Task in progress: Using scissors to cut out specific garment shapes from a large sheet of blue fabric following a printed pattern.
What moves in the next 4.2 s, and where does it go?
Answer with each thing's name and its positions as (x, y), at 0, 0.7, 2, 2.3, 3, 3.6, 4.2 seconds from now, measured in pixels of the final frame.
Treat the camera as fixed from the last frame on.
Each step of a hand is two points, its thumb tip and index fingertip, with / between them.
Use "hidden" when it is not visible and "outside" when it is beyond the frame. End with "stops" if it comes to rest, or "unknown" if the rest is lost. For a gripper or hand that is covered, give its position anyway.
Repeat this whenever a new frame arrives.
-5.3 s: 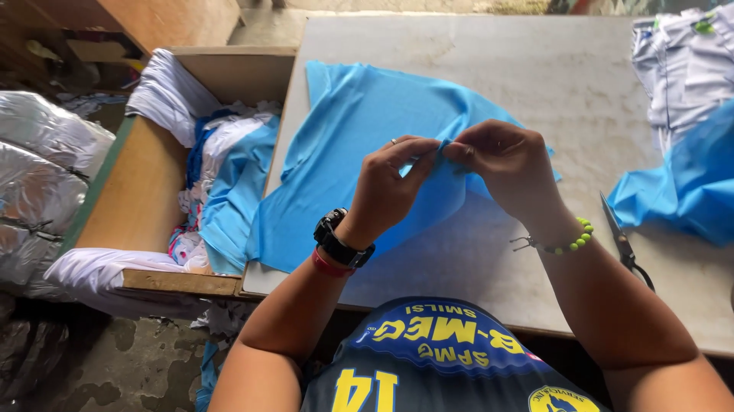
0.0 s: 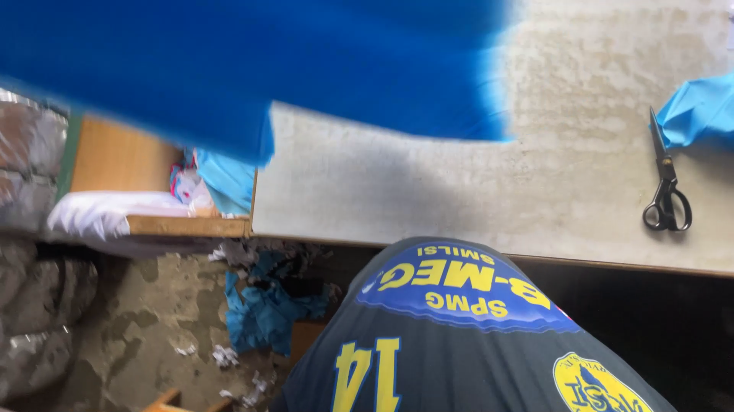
large blue fabric sheet: hidden (343, 54) (456, 139) (448, 157) (453, 153) (462, 137) (456, 141)

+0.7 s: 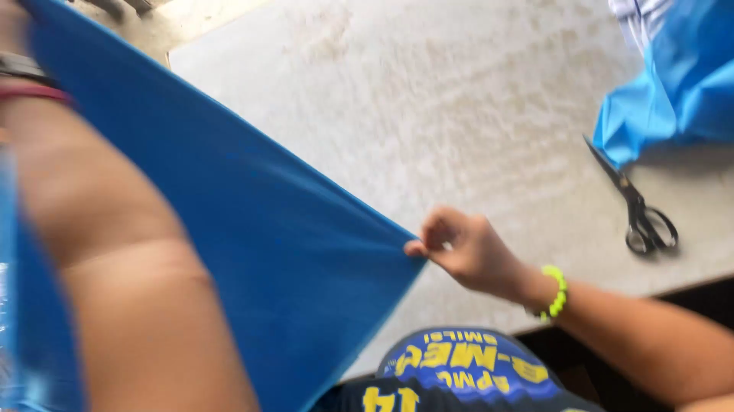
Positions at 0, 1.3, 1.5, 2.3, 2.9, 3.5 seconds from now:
large blue fabric sheet: (258, 240) (408, 230) (408, 252) (411, 248) (414, 225) (410, 231)
left hand: outside (279, 305)/(252, 295) (234, 319)/(231, 320) (234, 311)/(230, 313) (236, 248)/(231, 253) (223, 243)/(220, 249)
right hand: (410, 251)/(427, 245) (550, 253)/(562, 230) (542, 261)/(564, 225) (531, 261)/(559, 224) (524, 245)/(549, 205) (522, 243)/(548, 204)

